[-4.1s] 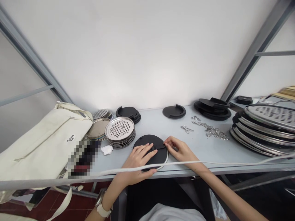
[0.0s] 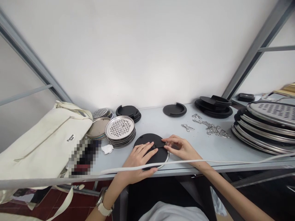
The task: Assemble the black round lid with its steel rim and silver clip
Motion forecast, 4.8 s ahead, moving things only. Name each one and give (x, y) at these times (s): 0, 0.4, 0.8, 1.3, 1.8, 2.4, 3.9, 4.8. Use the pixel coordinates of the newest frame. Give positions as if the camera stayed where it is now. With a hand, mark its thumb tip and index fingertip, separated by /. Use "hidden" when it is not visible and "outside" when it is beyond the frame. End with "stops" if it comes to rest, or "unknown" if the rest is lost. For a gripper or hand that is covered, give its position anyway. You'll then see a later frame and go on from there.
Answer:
silver metal clip: (167, 144) (167, 144) (167, 144) (166, 144) (165, 143) (165, 144) (172, 158) (175, 147)
right hand: (166, 146)/(161, 141) (166, 146)/(160, 141) (167, 145)/(161, 139) (167, 144)/(165, 142) (167, 145)/(164, 143) (167, 146)/(164, 143) (167, 144)/(165, 145) (177, 150)/(177, 150)

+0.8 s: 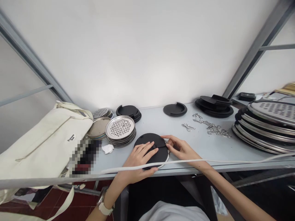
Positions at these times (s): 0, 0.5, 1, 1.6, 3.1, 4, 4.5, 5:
silver metal clip: (167, 144) (166, 144) (166, 143) (165, 143) (172, 158) (175, 146) (169, 138) (166, 142)
right hand: (167, 144)/(161, 139) (167, 144)/(165, 142) (167, 145)/(164, 142) (167, 146)/(164, 143) (167, 144)/(165, 145) (177, 149)/(178, 150) (174, 136)/(171, 135) (170, 138)/(168, 137)

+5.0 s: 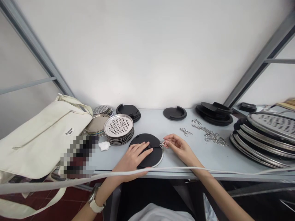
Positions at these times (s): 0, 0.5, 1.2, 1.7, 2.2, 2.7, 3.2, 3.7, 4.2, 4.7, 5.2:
silver metal clip: (163, 144) (164, 149) (165, 148) (164, 150) (163, 147) (162, 147) (163, 148) (161, 144) stops
right hand: (166, 141)/(165, 139) (165, 143)/(165, 143) (167, 141)/(166, 140) (164, 144)/(163, 144) (162, 140)/(161, 141) (162, 142)/(160, 141) (161, 143)/(160, 142) (161, 146)/(159, 143) (162, 147)/(159, 143) (162, 147)/(160, 144) (162, 145)/(161, 145)

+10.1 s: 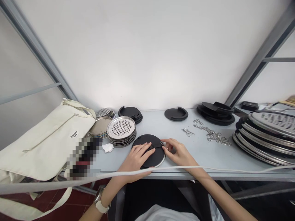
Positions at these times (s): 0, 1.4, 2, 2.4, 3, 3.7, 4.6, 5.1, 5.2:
right hand: (165, 147)/(160, 142) (164, 146)/(162, 146) (164, 146)/(163, 146) (165, 145)/(162, 144) (165, 144)/(166, 146) (164, 143)/(167, 149) stops

